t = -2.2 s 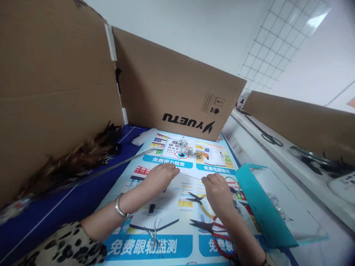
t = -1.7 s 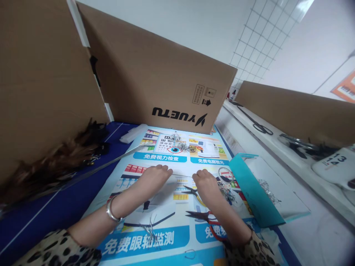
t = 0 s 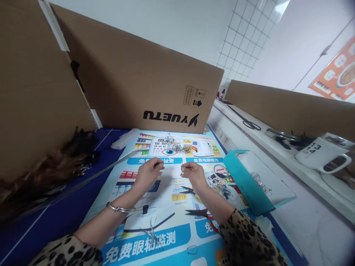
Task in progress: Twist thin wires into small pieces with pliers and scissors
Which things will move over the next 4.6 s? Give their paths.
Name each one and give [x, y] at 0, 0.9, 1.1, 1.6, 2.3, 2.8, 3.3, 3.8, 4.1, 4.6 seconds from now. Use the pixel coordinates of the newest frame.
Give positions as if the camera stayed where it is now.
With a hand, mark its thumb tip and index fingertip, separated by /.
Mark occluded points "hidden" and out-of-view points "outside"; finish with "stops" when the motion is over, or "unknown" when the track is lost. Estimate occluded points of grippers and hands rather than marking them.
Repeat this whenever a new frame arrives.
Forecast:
long thin silver wire: [172, 165] [161, 168] [165, 164] [168, 164] [169, 171] [168, 170] [163, 176] [171, 167] [175, 166] [172, 170]
left hand: [164, 164]/[164, 165] [160, 162]/[159, 163] [161, 160]/[160, 162] [163, 166]/[166, 165] [168, 167]/[165, 169] [163, 165]/[161, 166] [162, 164]/[161, 166] [168, 164]/[169, 164] [166, 163]/[170, 164] [169, 166]/[171, 171]
right hand: [182, 168]/[183, 167] [171, 161]/[173, 162] [173, 164]/[175, 165] [174, 172]/[175, 174] [174, 169]/[172, 170] [172, 172]/[175, 179] [164, 180]/[164, 180] [177, 169]/[175, 170] [185, 163]/[183, 164] [182, 164]/[179, 167]

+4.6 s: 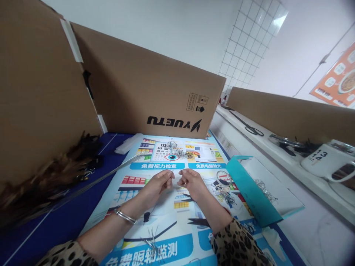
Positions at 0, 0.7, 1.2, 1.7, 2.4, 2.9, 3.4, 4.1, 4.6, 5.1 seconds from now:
long thin silver wire: [175, 176] [162, 198] [163, 197] [165, 193] [164, 193] [171, 176] [172, 176] [173, 177] [179, 176] [185, 194]
left hand: [171, 172]/[174, 177] [173, 184]/[170, 191] [173, 188]/[169, 194] [174, 187]/[172, 195] [175, 191]/[172, 195] [169, 173]/[170, 176] [171, 173]/[171, 178] [164, 166]/[165, 167] [172, 177]/[177, 182] [181, 230]/[188, 228]
right hand: [185, 170]/[181, 173] [176, 186]/[177, 186] [177, 182]/[176, 180] [177, 183]/[177, 181] [177, 185]/[174, 183] [185, 168]/[181, 171] [180, 180]/[180, 181] [185, 171]/[184, 174] [191, 165]/[192, 173] [193, 166]/[192, 175]

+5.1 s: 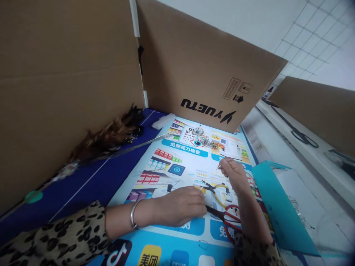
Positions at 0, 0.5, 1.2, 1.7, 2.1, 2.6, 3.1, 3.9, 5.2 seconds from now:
long thin silver wire: [210, 185] [195, 182] [195, 169] [192, 165] [192, 163] [186, 172] [184, 172] [180, 173] [182, 168]
left hand: [202, 217]/[208, 218] [190, 179]/[195, 186] [187, 175]/[186, 180] [178, 167]/[181, 168] [178, 167]/[180, 168] [173, 171]/[178, 173] [169, 170]/[177, 170] [171, 171]/[170, 175] [171, 167]/[176, 167]
right hand: [221, 160]/[219, 168] [211, 169]/[211, 173] [216, 160]/[214, 168] [212, 162]/[208, 169] [211, 163]/[212, 157] [197, 177]/[194, 174] [198, 178]/[191, 172] [198, 178]/[193, 178] [197, 175]/[193, 173]

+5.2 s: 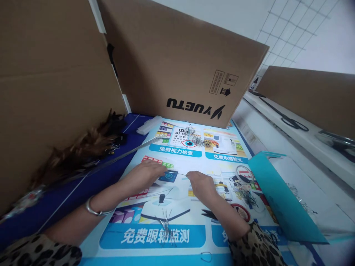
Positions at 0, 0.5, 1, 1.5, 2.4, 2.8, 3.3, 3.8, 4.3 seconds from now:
long thin silver wire: [175, 173] [173, 178] [175, 179] [177, 178] stops
left hand: [162, 174]/[167, 173] [160, 176]/[165, 179] [162, 180]/[167, 183] [164, 178]/[165, 184] [169, 185]/[169, 191] [167, 185]/[167, 190] unknown
right hand: [192, 178]/[187, 176] [188, 185]/[180, 182] [191, 184]/[183, 183] [192, 182]/[187, 181] [189, 184]/[182, 181] [189, 185]/[183, 182] [190, 185]/[184, 183] [190, 183]/[186, 183] [191, 184]/[187, 184]

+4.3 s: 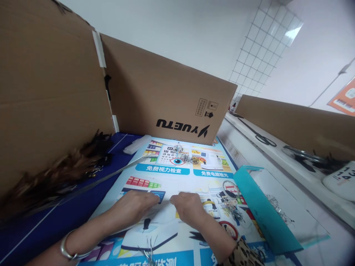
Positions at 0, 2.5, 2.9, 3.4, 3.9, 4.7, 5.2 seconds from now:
long thin silver wire: [165, 199] [162, 195] [159, 199] [161, 195] [162, 192] [162, 192] [159, 195]
right hand: [177, 203]/[174, 203] [181, 198]/[176, 196] [177, 205]/[173, 204] [181, 197]/[175, 197] [183, 195]/[177, 194] [183, 194]/[177, 193] [179, 199]/[173, 199]

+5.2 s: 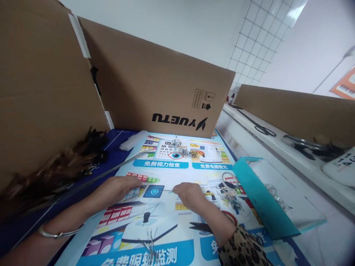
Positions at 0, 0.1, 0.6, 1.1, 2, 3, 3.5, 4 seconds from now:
right hand: [178, 193]/[173, 192] [179, 191]/[174, 191] [182, 188]/[176, 189] [180, 190]/[174, 190] [177, 189]/[174, 193] [179, 188]/[177, 192] [179, 186]/[178, 190] [181, 185]/[181, 189]

